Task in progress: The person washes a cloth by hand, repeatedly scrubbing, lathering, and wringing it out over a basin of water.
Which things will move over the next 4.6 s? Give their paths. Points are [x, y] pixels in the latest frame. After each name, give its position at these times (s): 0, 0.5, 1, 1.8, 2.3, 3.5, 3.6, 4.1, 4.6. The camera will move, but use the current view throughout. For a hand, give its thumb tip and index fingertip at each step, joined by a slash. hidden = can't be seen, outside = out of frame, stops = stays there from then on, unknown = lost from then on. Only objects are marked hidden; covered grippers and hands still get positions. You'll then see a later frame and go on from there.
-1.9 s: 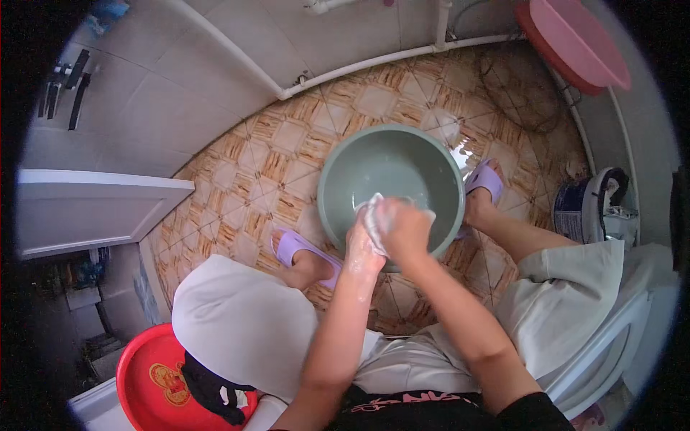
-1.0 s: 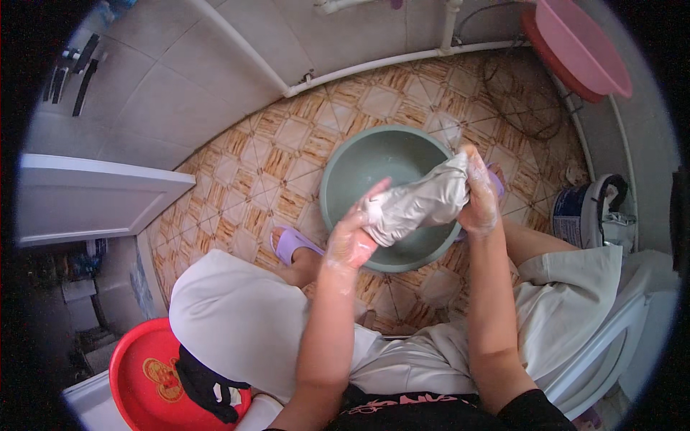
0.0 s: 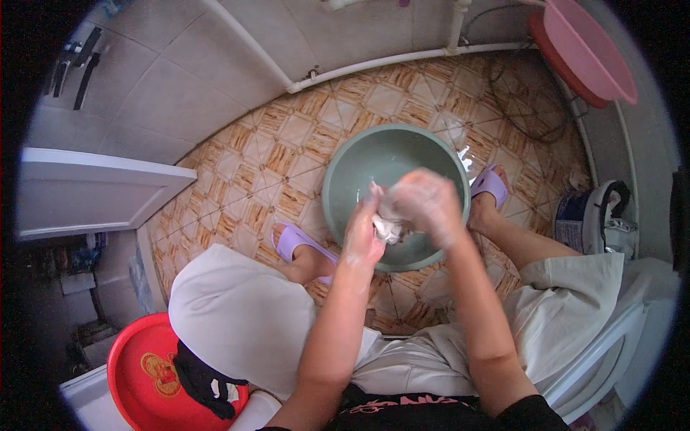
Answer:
white cloth: [390, 219] [397, 231] [393, 229] [393, 222] [401, 228] [361, 214] [351, 210] [378, 201] [375, 209]
left hand: [370, 192]/[388, 186] [361, 208]/[384, 207] [382, 206]/[398, 205] [383, 210]/[392, 212] [380, 193]/[402, 196] [327, 184]/[363, 174] [308, 187]/[335, 172] [369, 210]/[381, 199] [378, 210]/[387, 204]
right hand: [397, 197]/[398, 193] [344, 238]/[356, 236] [384, 195]/[399, 206] [355, 225]/[362, 227] [415, 187]/[419, 193] [399, 235]/[389, 200] [403, 228]/[393, 193] [360, 218]/[379, 207] [369, 213]/[382, 206]

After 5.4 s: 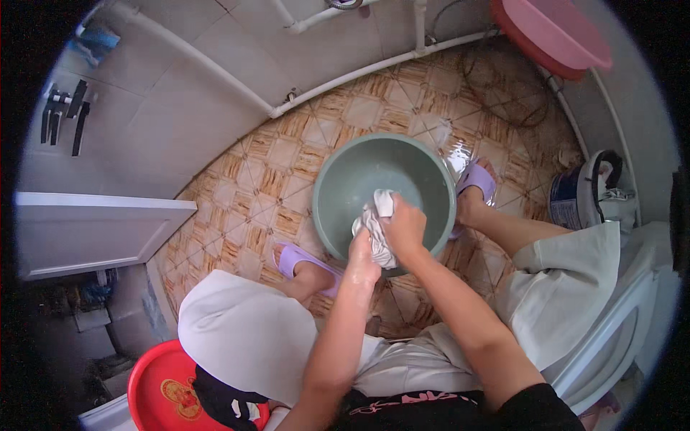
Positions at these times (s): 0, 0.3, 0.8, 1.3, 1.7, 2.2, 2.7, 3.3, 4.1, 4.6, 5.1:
white cloth: [376, 228] [376, 226] [361, 215] [377, 208] [367, 193] [369, 198] [392, 218] [371, 216] [373, 209] [364, 229] [376, 218]
left hand: [372, 217]/[381, 208] [365, 217]/[372, 211] [336, 212]/[348, 206] [363, 217]/[374, 212] [312, 203]/[347, 189] [304, 207]/[331, 192] [383, 221]/[391, 208] [358, 222]/[368, 212] [354, 220]/[361, 198] [340, 232]/[365, 212] [381, 228]/[387, 219]
right hand: [374, 215]/[382, 204] [385, 209]/[395, 202] [322, 255]/[328, 233] [377, 211]/[388, 195] [417, 195]/[414, 167] [412, 193]/[400, 187] [388, 195]/[400, 187] [367, 209]/[377, 204] [417, 207]/[403, 211] [337, 270]/[347, 250] [381, 215]/[394, 212]

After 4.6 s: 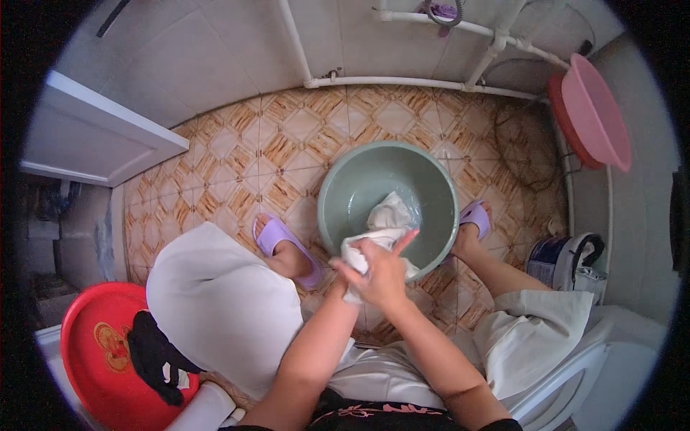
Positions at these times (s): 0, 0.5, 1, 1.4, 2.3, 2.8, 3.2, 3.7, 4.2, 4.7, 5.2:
white cloth: [381, 230] [384, 223] [391, 225] [397, 230] [389, 209] [389, 223] [393, 223] [381, 215] [376, 216] [413, 244] [379, 235]
left hand: [355, 225]/[383, 214] [385, 234]/[392, 227] [379, 226]/[388, 216] [387, 228]/[395, 219] [364, 200]/[388, 197] [379, 229]/[388, 215] [382, 226]/[393, 221] [355, 198]/[365, 194] [351, 188]/[375, 181] [390, 227]/[401, 228] [383, 238]/[390, 235]
right hand: [345, 261]/[357, 245] [392, 222]/[403, 223] [405, 214]/[414, 219] [416, 208]/[424, 210] [374, 238]/[378, 223] [360, 236]/[372, 234] [387, 224]/[394, 222] [447, 206]/[448, 208] [406, 214]/[386, 214] [397, 216]/[404, 221] [343, 256]/[347, 256]

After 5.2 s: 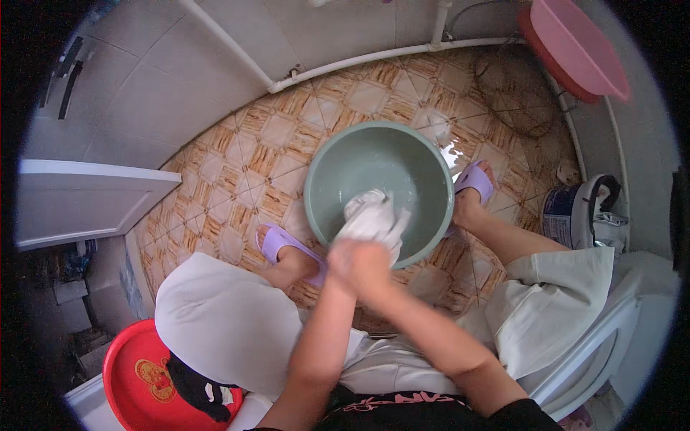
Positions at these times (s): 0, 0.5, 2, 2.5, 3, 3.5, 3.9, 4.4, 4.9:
white cloth: [374, 222] [395, 217] [382, 215] [355, 192] [379, 204] [393, 226] [394, 209] [377, 223] [387, 225]
left hand: [381, 224]/[388, 219] [374, 220]/[386, 215] [351, 247]/[358, 234] [342, 191]/[360, 182] [338, 232]/[360, 222] [391, 235]/[399, 226] [367, 202]/[372, 202] [355, 215]/[373, 215] [377, 215]/[392, 214]
right hand: [338, 253]/[343, 251] [362, 224]/[370, 225] [347, 232]/[354, 232] [381, 200]/[392, 208] [370, 202]/[378, 205] [406, 206]/[377, 167] [417, 183]/[403, 180] [344, 226]/[360, 232] [377, 204]/[387, 215]

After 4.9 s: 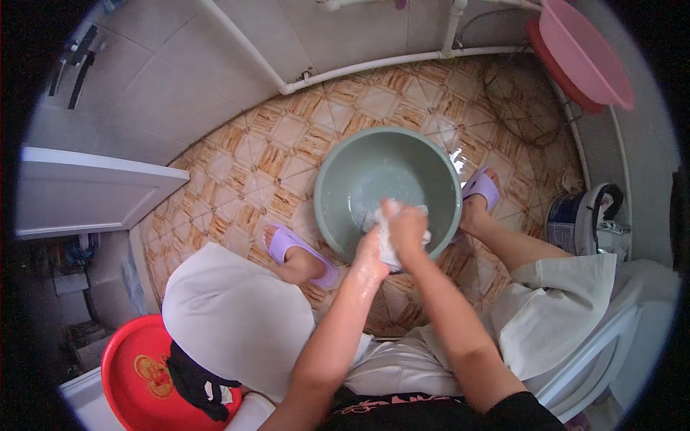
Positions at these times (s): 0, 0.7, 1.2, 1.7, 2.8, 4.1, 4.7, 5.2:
white cloth: [387, 230] [392, 232] [388, 227] [387, 235] [392, 227] [395, 211] [374, 211] [380, 219]
left hand: [377, 219]/[392, 219] [385, 217]/[397, 217] [374, 212]/[391, 211] [379, 215]/[393, 216] [383, 207]/[400, 208] [365, 209]/[367, 197] [382, 210]/[396, 194] [387, 214]/[400, 202]
right hand: [378, 209]/[387, 220] [379, 208]/[388, 218] [369, 215]/[380, 227] [378, 212]/[387, 220] [384, 207]/[394, 215] [440, 188]/[426, 191] [380, 213]/[393, 207] [397, 197]/[410, 194]

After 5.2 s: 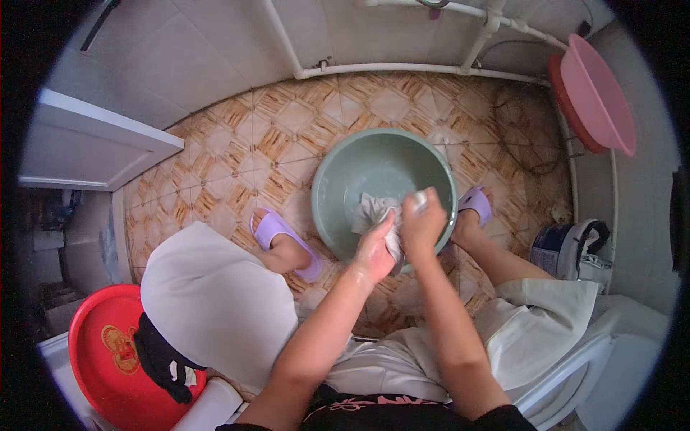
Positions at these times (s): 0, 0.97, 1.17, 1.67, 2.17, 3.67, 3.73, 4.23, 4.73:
white cloth: [383, 219] [389, 218] [405, 210] [389, 216] [387, 211] [395, 210] [402, 208] [410, 202] [396, 214]
left hand: [391, 215]/[405, 206] [371, 202]/[379, 190] [376, 210]/[372, 209] [388, 216]/[398, 216] [372, 214]/[384, 212] [367, 193]/[366, 192] [372, 203]/[368, 197] [368, 201]/[364, 195] [375, 202]/[393, 188]
right hand: [403, 200]/[414, 200] [425, 198]/[416, 205] [454, 184]/[439, 187] [364, 228]/[372, 228] [379, 206]/[383, 214] [425, 215]/[427, 206] [437, 211]/[440, 202] [463, 194]/[467, 181] [384, 204]/[392, 209]

